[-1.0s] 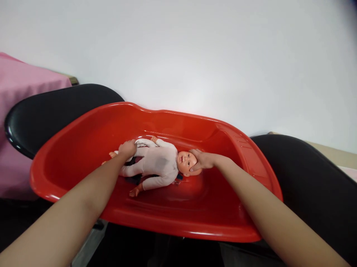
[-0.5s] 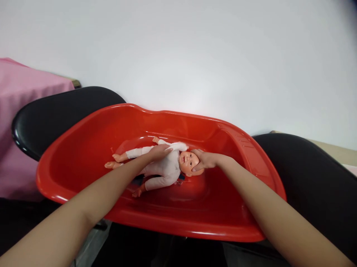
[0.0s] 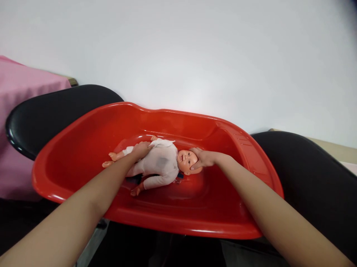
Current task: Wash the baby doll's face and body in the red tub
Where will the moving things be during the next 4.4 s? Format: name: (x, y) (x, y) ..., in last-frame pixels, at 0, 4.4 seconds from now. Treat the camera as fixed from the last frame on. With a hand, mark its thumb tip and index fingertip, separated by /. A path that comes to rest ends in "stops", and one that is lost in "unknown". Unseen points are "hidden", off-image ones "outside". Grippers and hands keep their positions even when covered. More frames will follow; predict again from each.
white washcloth: (130, 151) (133, 141)
left hand: (152, 144)/(150, 146) (131, 141)/(127, 147)

